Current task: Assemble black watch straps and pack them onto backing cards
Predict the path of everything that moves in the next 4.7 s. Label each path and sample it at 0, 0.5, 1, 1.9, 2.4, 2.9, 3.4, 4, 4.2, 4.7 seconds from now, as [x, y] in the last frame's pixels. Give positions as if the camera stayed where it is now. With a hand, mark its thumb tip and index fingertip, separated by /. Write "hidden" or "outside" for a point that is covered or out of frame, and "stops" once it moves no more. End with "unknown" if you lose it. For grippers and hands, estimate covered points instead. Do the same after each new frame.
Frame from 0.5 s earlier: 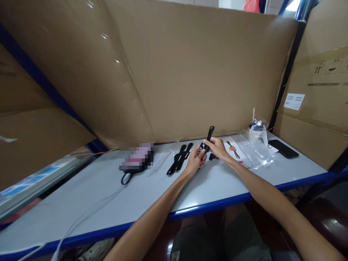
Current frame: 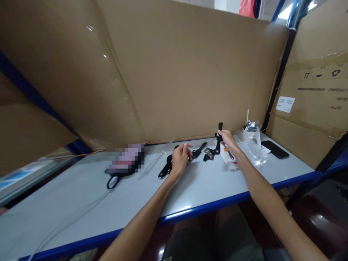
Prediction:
black watch strap: [219, 139] [227, 149] [227, 149] [228, 148] [227, 148] [227, 148] [221, 147] [195, 154] [192, 153] [192, 155]
black watch strap: [197, 153] [197, 153] [196, 153] [191, 152] [191, 151] [188, 151] stops
left hand: [189, 142]/[194, 146] [185, 152]/[189, 147] [193, 156]/[190, 154] [190, 157]/[187, 156] [187, 158]/[187, 155] [179, 157]/[180, 157] [178, 154]/[178, 154] [176, 159]/[177, 157] [175, 160]/[174, 157] [178, 160]/[174, 161]
right hand: [217, 132]/[216, 137] [223, 144]/[225, 144] [224, 134]/[223, 136] [226, 151]/[228, 145] [226, 151]/[226, 146] [226, 150]/[227, 146] [218, 147]/[222, 146] [194, 154]/[198, 147] [196, 147]/[201, 145] [215, 142]/[214, 143]

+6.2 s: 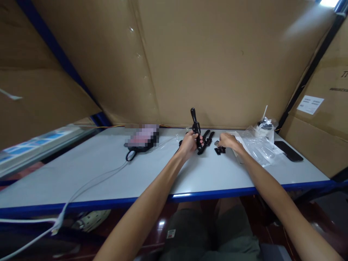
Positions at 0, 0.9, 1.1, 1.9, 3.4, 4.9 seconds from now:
black watch strap: [196, 128] [200, 133] [201, 134] [195, 131] [206, 131] [211, 132]
small gray watch plate: [217, 144] [218, 137] [214, 134] [208, 137] [213, 134] [208, 133]
left hand: [200, 135]/[199, 134] [202, 139]/[200, 138] [202, 135]/[201, 138] [206, 139]/[199, 137] [206, 134]/[203, 138] [212, 135]/[208, 141]
right hand: [219, 146]/[220, 145] [221, 136]/[218, 133] [217, 134]/[216, 130] [211, 138]/[209, 136] [214, 135]/[217, 139] [210, 134]/[213, 137]

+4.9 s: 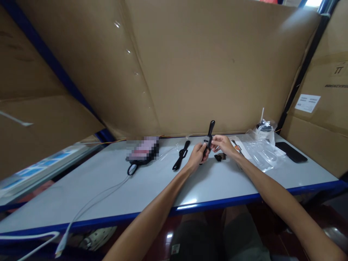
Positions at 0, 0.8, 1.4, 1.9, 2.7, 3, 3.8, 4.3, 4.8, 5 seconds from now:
black watch strap: [208, 140] [204, 140] [205, 147] [214, 152] [211, 143] stops
left hand: [210, 142]/[207, 149] [206, 141]/[201, 148] [206, 149]/[205, 149] [210, 145]/[211, 155] [212, 144]/[207, 149] stops
right hand: [209, 142]/[212, 144] [216, 156]/[223, 154] [217, 143]/[222, 143] [214, 144]/[213, 144] [222, 132]/[219, 134] [226, 132]/[223, 133] [231, 148]/[228, 148] [227, 149]/[227, 149] [226, 149]/[227, 150] [224, 138]/[225, 140]

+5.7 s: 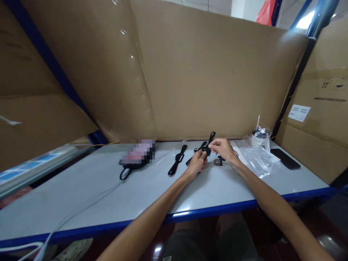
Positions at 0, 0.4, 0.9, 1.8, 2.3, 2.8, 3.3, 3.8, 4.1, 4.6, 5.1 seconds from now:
black watch strap: [207, 150] [208, 153] [209, 160] stops
left hand: [209, 150]/[206, 154] [211, 153]/[208, 156] [215, 158]/[212, 158] [212, 156]/[208, 159] [210, 155]/[209, 159] [209, 155]/[209, 158] [208, 152]/[211, 158] stops
right hand: [207, 145]/[210, 147] [206, 149]/[208, 151] [209, 153]/[209, 157] [209, 153]/[210, 155] [208, 153]/[210, 156] [210, 155]/[207, 156] [210, 154]/[208, 157] [208, 154]/[207, 156] [210, 154]/[207, 154] [211, 152]/[211, 156] [209, 150]/[209, 154]

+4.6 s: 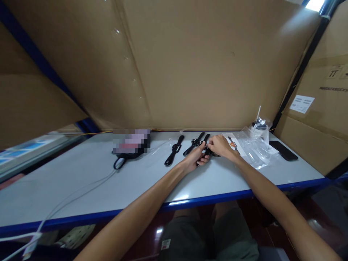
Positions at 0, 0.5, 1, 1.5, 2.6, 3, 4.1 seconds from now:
black watch strap: [207, 151] [206, 151] [206, 151] [206, 150] [207, 150] [207, 150] [204, 138]
left hand: [205, 142]/[210, 148] [205, 142]/[209, 148] [203, 140]/[209, 149] [203, 140]/[209, 149] [203, 139]/[209, 149] [202, 140]/[210, 149] [206, 141]/[205, 137]

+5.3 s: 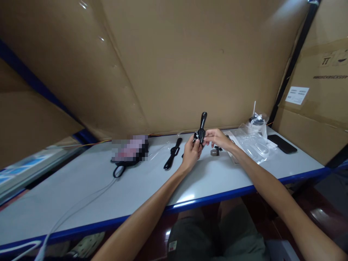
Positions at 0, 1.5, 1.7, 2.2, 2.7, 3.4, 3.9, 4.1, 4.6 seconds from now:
black watch strap: [201, 134] [206, 139] [205, 137] [201, 136] [198, 136] [200, 136] [197, 135] [199, 136] [201, 139]
left hand: [203, 137]/[200, 140] [205, 142]/[206, 134] [204, 140]/[204, 134] [197, 146]/[198, 131] [199, 139]/[199, 133] [202, 138]/[201, 135] [199, 139]/[198, 134] [199, 142]/[201, 134] [200, 144]/[202, 136]
right hand: [203, 140]/[205, 140] [203, 131]/[205, 137] [207, 127]/[208, 133] [200, 135]/[200, 144] [204, 125]/[205, 137] [203, 128]/[204, 137] [207, 128]/[206, 133] [199, 138]/[199, 137] [199, 138]/[201, 139]

